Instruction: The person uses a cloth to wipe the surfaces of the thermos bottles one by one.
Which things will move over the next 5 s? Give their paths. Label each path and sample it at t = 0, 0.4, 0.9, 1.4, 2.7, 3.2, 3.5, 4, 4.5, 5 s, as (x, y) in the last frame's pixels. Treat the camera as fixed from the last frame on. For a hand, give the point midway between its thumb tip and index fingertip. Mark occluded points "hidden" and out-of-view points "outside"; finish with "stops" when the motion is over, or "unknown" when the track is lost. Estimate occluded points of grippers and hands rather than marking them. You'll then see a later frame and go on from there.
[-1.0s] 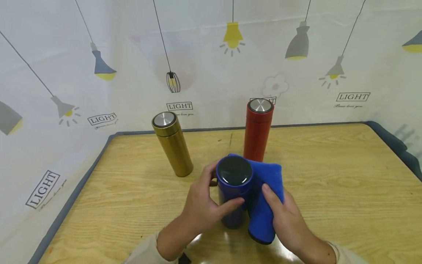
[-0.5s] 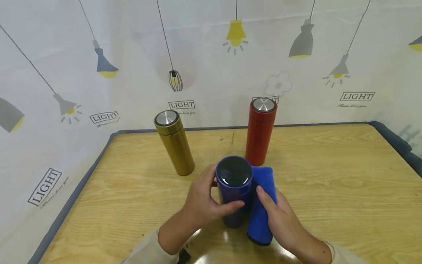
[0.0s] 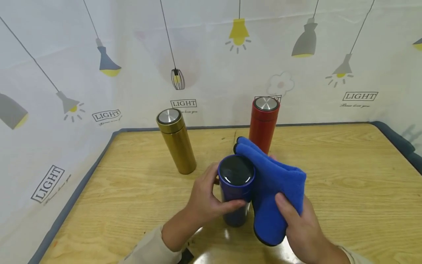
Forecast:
blue cloth with black trim: (272, 191) (263, 200) (270, 193) (265, 195) (262, 202) (269, 194) (267, 195) (264, 202) (266, 196) (265, 198)
right hand: (269, 181) (245, 189) (264, 187) (255, 185) (250, 183) (264, 183) (260, 182) (251, 183) (257, 183) (256, 184)

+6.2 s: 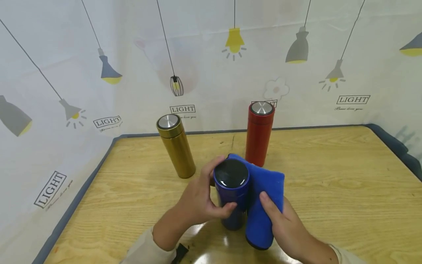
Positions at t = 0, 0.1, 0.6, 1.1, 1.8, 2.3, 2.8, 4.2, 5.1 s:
blue cloth with black trim: (263, 199) (267, 197) (262, 199) (263, 199) (262, 199) (260, 202) (264, 197) (259, 204) (246, 176)
left hand: (230, 178) (231, 179) (234, 181) (236, 181) (237, 180) (238, 177) (240, 180) (238, 178) (245, 186)
right hand: (255, 185) (259, 186) (252, 187) (255, 186) (254, 187) (250, 186) (257, 186) (244, 190) (244, 166)

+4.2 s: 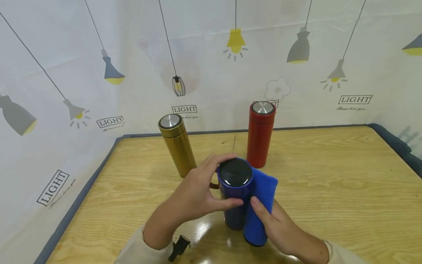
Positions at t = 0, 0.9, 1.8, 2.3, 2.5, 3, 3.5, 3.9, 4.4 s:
blue thermos bottle: (235, 194) (237, 201) (238, 217) (237, 224) (237, 219) (235, 218) (233, 195) (232, 195) (218, 186)
blue cloth with black trim: (260, 203) (247, 174) (240, 175) (239, 178) (239, 175) (236, 175) (245, 173) (260, 176) (255, 189)
left hand: (239, 177) (246, 185) (247, 186) (243, 189) (244, 187) (242, 184) (243, 181) (240, 182) (224, 171)
right hand: (245, 189) (245, 163) (230, 185) (227, 191) (231, 184) (228, 186) (241, 171) (251, 176) (248, 174)

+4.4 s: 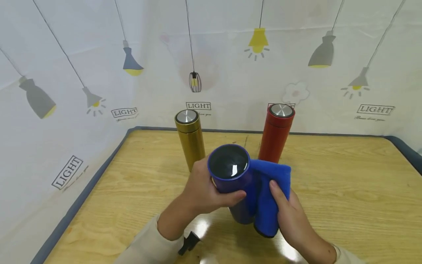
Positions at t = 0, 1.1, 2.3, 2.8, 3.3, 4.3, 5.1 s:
blue thermos bottle: (236, 185) (227, 186) (158, 154) (161, 148) stops
red thermos bottle: (275, 136) (275, 136) (275, 136) (275, 136) (275, 136) (277, 137) (263, 147)
blue cloth with black trim: (270, 192) (261, 208) (270, 211) (271, 209) (287, 195) (316, 179) (311, 181)
left hand: (243, 170) (230, 176) (159, 140) (163, 132) (168, 138) (272, 128) (259, 138)
right hand: (263, 175) (260, 183) (274, 187) (276, 185) (295, 171) (322, 161) (315, 163)

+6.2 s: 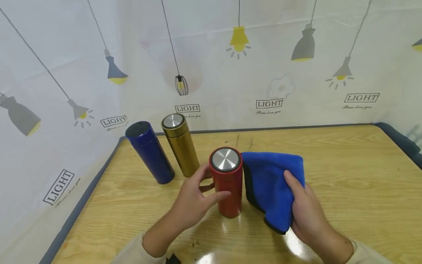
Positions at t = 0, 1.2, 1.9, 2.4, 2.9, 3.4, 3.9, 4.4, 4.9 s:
blue cloth with black trim: (272, 186) (254, 186) (255, 184) (254, 187) (254, 188) (257, 184) stops
right hand: (275, 167) (242, 176) (243, 172) (243, 172) (244, 171) (244, 172) (249, 172) (245, 174) (249, 173)

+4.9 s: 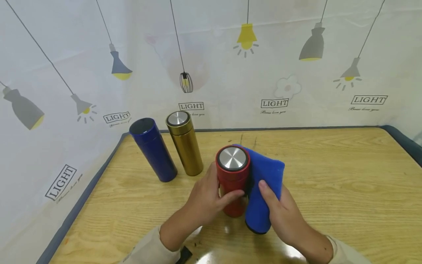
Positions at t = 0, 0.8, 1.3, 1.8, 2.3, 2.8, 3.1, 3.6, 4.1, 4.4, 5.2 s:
blue cloth with black trim: (263, 186) (263, 188) (264, 187) (266, 184) (261, 190) (264, 187) (263, 187) (261, 192) (260, 194) (259, 195) (262, 192)
left hand: (236, 172) (234, 173) (236, 176) (236, 177) (236, 176) (236, 176) (235, 174) (234, 174) (238, 177) (241, 180) (241, 181)
right hand: (255, 173) (254, 172) (253, 172) (257, 172) (248, 175) (253, 174) (252, 176) (252, 173) (249, 179) (246, 177) (251, 176)

